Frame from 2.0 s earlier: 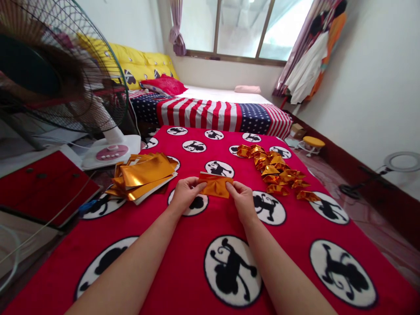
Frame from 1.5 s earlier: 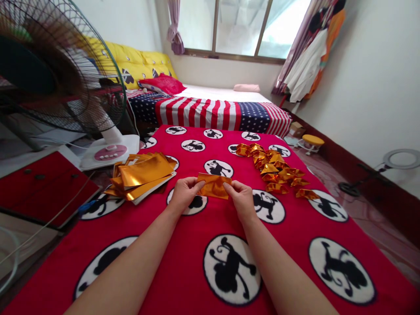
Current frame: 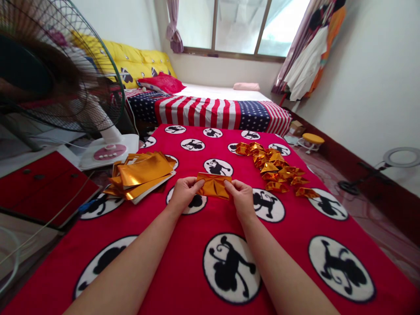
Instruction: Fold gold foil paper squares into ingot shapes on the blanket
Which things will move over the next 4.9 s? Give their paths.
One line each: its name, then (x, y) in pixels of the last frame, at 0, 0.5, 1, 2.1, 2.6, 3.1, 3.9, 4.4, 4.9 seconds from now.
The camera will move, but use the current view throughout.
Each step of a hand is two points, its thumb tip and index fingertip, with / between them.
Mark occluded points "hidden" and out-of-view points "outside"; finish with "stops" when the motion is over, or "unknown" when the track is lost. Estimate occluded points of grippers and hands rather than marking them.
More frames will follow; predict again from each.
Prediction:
gold foil paper sheet: (214, 186) (214, 186) (214, 188) (216, 193) (217, 193) (218, 193) (215, 193) (209, 191) (215, 192)
left hand: (207, 181)/(206, 185) (206, 181)/(205, 186) (205, 182)/(202, 192) (210, 192)/(212, 193) (216, 199)/(212, 192) (207, 192)/(209, 193) (206, 196)/(211, 192) (246, 210)/(245, 187) (213, 195)/(213, 181)
right hand: (225, 181)/(226, 191) (227, 180)/(225, 189) (225, 181)/(224, 188) (224, 189)/(225, 190) (228, 181)/(229, 186) (186, 196)/(199, 171) (214, 199)/(220, 182) (218, 202)/(215, 186) (218, 198)/(222, 183)

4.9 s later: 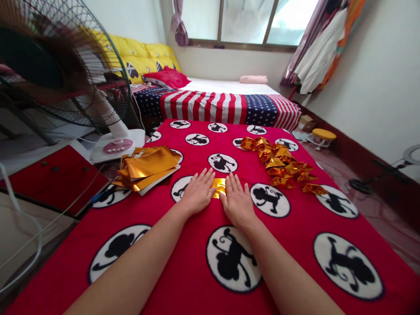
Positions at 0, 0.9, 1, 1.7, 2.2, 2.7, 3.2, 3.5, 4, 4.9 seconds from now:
left hand: (216, 189)/(217, 175) (205, 181)/(204, 169) (214, 181)/(216, 167) (214, 192)/(211, 171) (210, 184)/(214, 173) (209, 185)/(214, 174) (210, 181)/(209, 178) (211, 182)/(209, 180) (210, 179)/(209, 178) (206, 195)/(216, 193)
right hand: (221, 192)/(226, 177) (215, 196)/(224, 178) (217, 195)/(224, 178) (220, 195)/(228, 174) (232, 188)/(229, 180) (234, 189)/(229, 188) (228, 189)/(223, 185) (232, 186)/(227, 181) (232, 182)/(230, 180) (234, 200)/(222, 193)

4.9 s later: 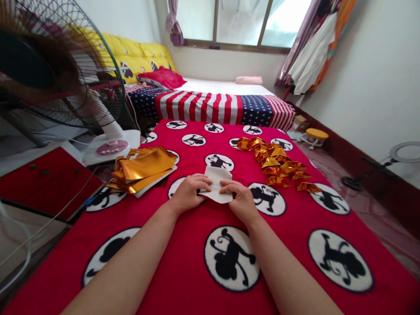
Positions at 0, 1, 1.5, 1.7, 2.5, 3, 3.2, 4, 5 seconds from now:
left hand: (204, 195)/(213, 193) (209, 186)/(207, 191) (207, 189)/(204, 192) (208, 190)/(204, 192) (206, 188)/(202, 195) (206, 187)/(201, 192) stops
right hand: (231, 200)/(219, 193) (227, 190)/(231, 196) (229, 191)/(231, 196) stops

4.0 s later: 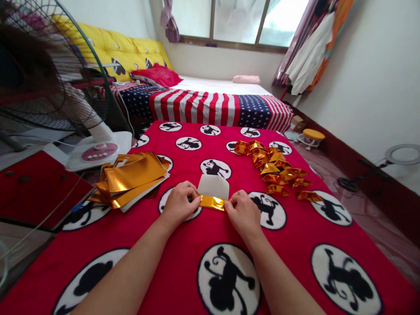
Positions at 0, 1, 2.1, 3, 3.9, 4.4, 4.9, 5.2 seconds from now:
left hand: (198, 197)/(195, 203) (197, 196)/(194, 203) (199, 196)/(201, 196) (207, 202)/(201, 197) (201, 204)/(200, 196) (192, 199)/(201, 196) (202, 200)/(200, 197) (200, 198)/(200, 197)
right hand: (228, 201)/(230, 209) (227, 201)/(230, 209) (227, 202)/(225, 204) (216, 202)/(225, 203) (225, 208)/(225, 204) (232, 211)/(224, 204) (214, 205)/(210, 191) (191, 224)/(203, 196)

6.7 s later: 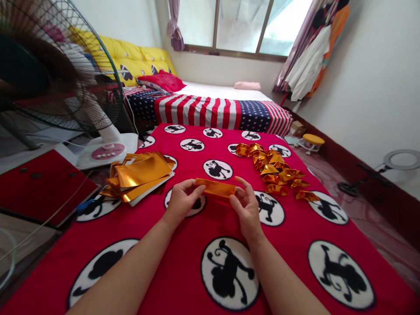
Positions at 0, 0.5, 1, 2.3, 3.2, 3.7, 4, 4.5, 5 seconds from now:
gold foil paper sheet: (216, 190) (214, 204) (215, 202) (216, 198) (216, 199) stops
left hand: (206, 186)/(206, 187) (211, 192)/(211, 189) stops
right hand: (231, 195)/(236, 179) (223, 197)/(223, 192) (223, 198)/(222, 192) (225, 197)/(227, 190) stops

